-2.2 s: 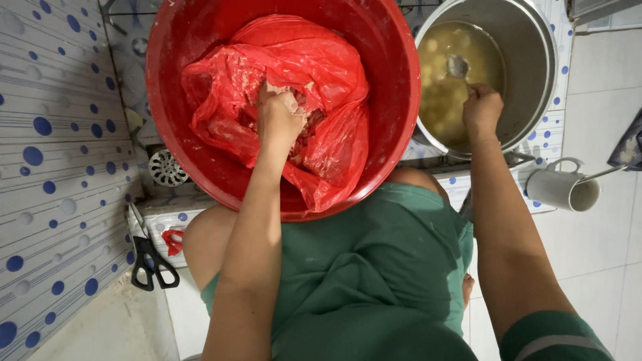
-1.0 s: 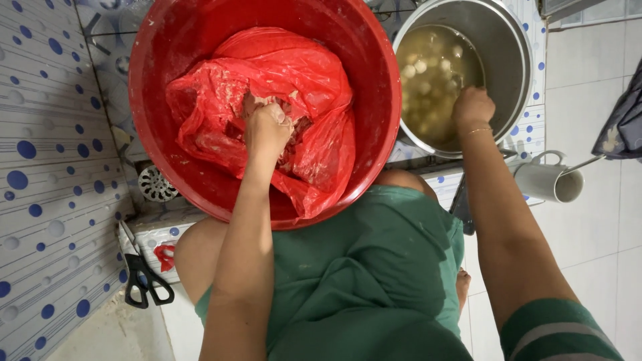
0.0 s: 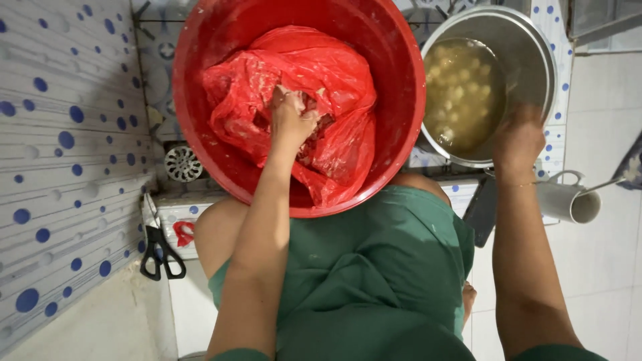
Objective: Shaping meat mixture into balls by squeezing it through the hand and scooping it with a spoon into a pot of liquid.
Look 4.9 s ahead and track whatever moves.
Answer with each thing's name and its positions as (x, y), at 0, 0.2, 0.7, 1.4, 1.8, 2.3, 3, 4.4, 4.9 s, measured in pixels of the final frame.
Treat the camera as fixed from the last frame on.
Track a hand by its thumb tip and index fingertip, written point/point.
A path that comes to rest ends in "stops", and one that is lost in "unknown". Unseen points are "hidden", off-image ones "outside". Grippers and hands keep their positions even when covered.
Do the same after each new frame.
metal spoon: (477, 108) (485, 105) (401, 99) (375, 105) (373, 109) (369, 118) (358, 126) (395, 119) (399, 118)
handful of meat paste: hidden hidden hidden (292, 131) (276, 166) (290, 146) (318, 164) (324, 120) (324, 125)
left hand: (309, 114)/(301, 107) (311, 119)/(306, 105) (314, 133)/(312, 104) (307, 146)/(304, 129) (254, 153)/(269, 147) (266, 109)/(276, 126) (318, 118)/(308, 148) (351, 107)/(325, 116) (350, 116)/(341, 105)
right hand: (513, 119)/(516, 109) (498, 128)/(498, 122) (416, 129)/(409, 115) (388, 126)/(383, 118) (388, 129)/(382, 121) (385, 133)/(379, 126) (376, 142)/(367, 134) (409, 143)/(403, 136) (412, 142)/(405, 134)

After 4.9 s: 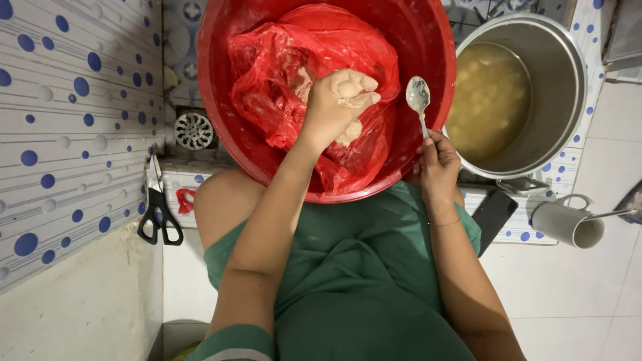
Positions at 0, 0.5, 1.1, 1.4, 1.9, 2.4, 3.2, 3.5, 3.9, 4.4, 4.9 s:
metal spoon: (421, 113) (418, 111) (417, 112) (418, 111) (417, 110) (419, 109) (384, 90) (381, 90) (375, 103) (414, 112) (505, 133)
small meatball: hidden hidden hidden hidden hidden hidden hidden (348, 88) (356, 91) (402, 94) (497, 119)
left hand: (377, 98)/(370, 86) (369, 88)/(350, 94) (371, 105)/(360, 96) (370, 99)/(339, 106) (376, 103)/(367, 87) (369, 99)/(340, 105) (372, 103)/(364, 94) (375, 100)/(366, 97) (360, 98)/(363, 95) (362, 102)/(361, 103) (366, 108)/(358, 108)
right hand: (429, 140)/(424, 131) (426, 138)/(421, 130) (426, 139)/(421, 131) (426, 138)/(421, 131) (426, 138)/(419, 131) (429, 137)/(423, 129) (410, 123)/(402, 104) (406, 124)/(397, 102) (397, 133)/(388, 117) (437, 136)/(431, 127) (516, 152)/(510, 145)

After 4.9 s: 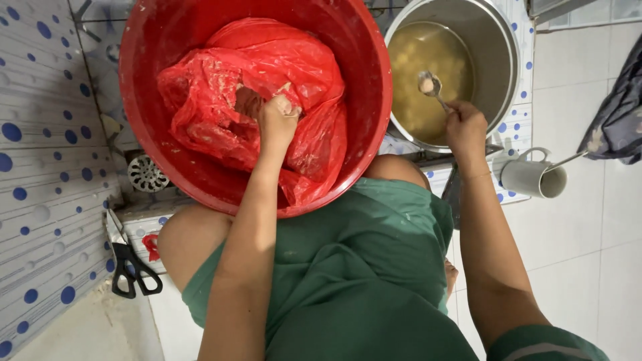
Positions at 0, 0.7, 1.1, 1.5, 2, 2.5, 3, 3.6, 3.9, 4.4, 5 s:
metal spoon: (437, 96) (422, 89) (387, 98) (383, 99) (382, 100) (380, 96) (382, 97) (339, 78) (337, 75) (339, 74) (334, 76)
handful of meat paste: (285, 103) (274, 110) (267, 112) (262, 114) (254, 117) (236, 123) (245, 114) (259, 114) (266, 108) (258, 106) (266, 112)
left hand: (300, 109)/(292, 111) (286, 116)/(278, 109) (286, 126)/(283, 123) (292, 126)/(287, 123) (271, 123)/(270, 116) (202, 91)/(221, 109) (247, 88)/(238, 89) (253, 82)/(267, 97) (283, 88)/(279, 84) (285, 90)/(269, 101) (290, 103)/(282, 96)
right hand: (452, 112)/(446, 106) (434, 114)/(428, 103) (400, 121)/(395, 109) (396, 123)/(390, 112) (396, 124)/(389, 113) (392, 121)/(388, 111) (392, 123)/(389, 111) (356, 104)/(347, 90) (355, 99)/(345, 86) (355, 98)/(348, 87) (352, 100)/(343, 89)

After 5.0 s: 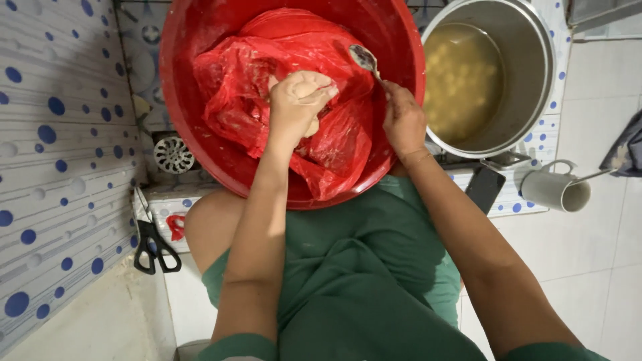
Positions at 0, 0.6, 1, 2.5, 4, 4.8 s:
metal spoon: (374, 71) (370, 73) (370, 72) (366, 72) (336, 83) (328, 103)
left hand: (332, 93)/(324, 85) (313, 77)/(310, 98) (331, 95)/(323, 87) (327, 81)/(312, 103) (329, 96)/(318, 92) (317, 96)/(317, 97)
right hand: (389, 96)/(382, 85) (389, 98)/(382, 84) (388, 97)/(382, 84) (385, 97)/(380, 83) (366, 108)/(356, 91) (349, 125)/(340, 116)

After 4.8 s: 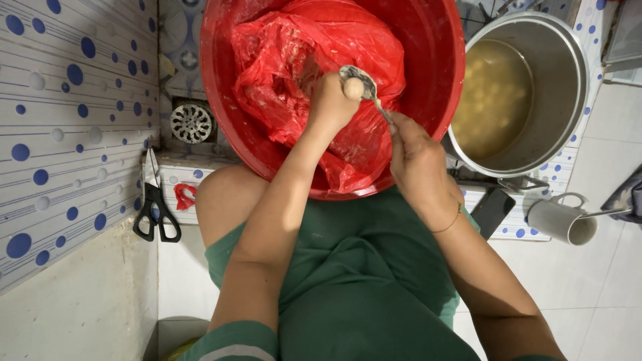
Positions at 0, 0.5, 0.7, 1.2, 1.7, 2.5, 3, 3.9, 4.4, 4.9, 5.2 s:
metal spoon: (375, 100) (435, 109) (499, 111) (503, 123) (433, 124) (398, 138) (451, 186) (465, 283) (468, 278) (455, 236) (449, 230)
handful of meat paste: (342, 97) (349, 91) (354, 89) (353, 90) (362, 109) (380, 86) (353, 97) (351, 130) (361, 119) (375, 133) (357, 95)
small meatball: (353, 87) (422, 91) (490, 93) hidden hidden hidden hidden hidden hidden hidden hidden
left hand: (357, 90)/(356, 91) (362, 96)/(359, 94) (366, 97)/(360, 98) (365, 99)/(356, 103) (389, 87)/(349, 92) (415, 127)/(408, 104) (374, 82)/(367, 78) (383, 112)/(371, 109) (391, 105)/(367, 120) (413, 124)/(405, 104) (395, 93)/(369, 96)
right hand: (392, 128)/(384, 116) (456, 132)/(446, 137) (508, 134)/(497, 134) (510, 141)/(505, 135) (443, 154)/(441, 136) (413, 152)/(403, 146) (461, 210)/(453, 203) (467, 310)/(465, 296) (469, 302)/(467, 290) (459, 260)/(453, 248) (454, 255)/(449, 243)

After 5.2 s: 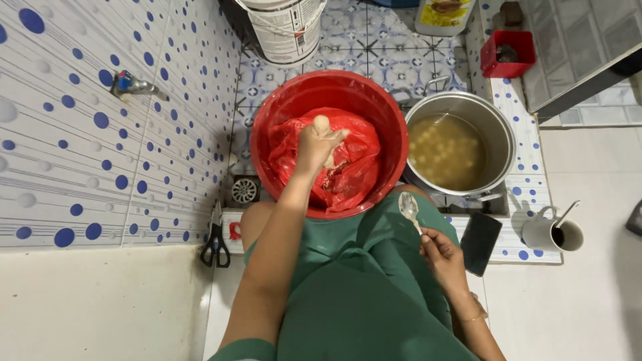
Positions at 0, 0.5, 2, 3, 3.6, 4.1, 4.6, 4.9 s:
metal spoon: (414, 219) (407, 212) (355, 132) (401, 151) (453, 166) (412, 161) (357, 186) (363, 184)
handful of meat paste: (324, 138) (327, 142) (337, 155) (337, 157) (341, 163) stops
small meatball: hidden hidden (335, 142) (389, 140) hidden hidden hidden hidden
left hand: (344, 133)/(331, 138) (350, 134)/(341, 124) (360, 146)/(350, 147) (348, 159)/(346, 158) (351, 161)/(346, 166) (356, 149)/(345, 155) (347, 151)/(347, 149) (363, 172)/(359, 166)
right hand: (425, 238)/(419, 230) (419, 230)/(413, 223) (377, 148)/(364, 137) (416, 165)/(409, 157) (461, 176)/(457, 171) (424, 175)/(417, 169) (374, 193)/(367, 192) (377, 189)/(370, 187)

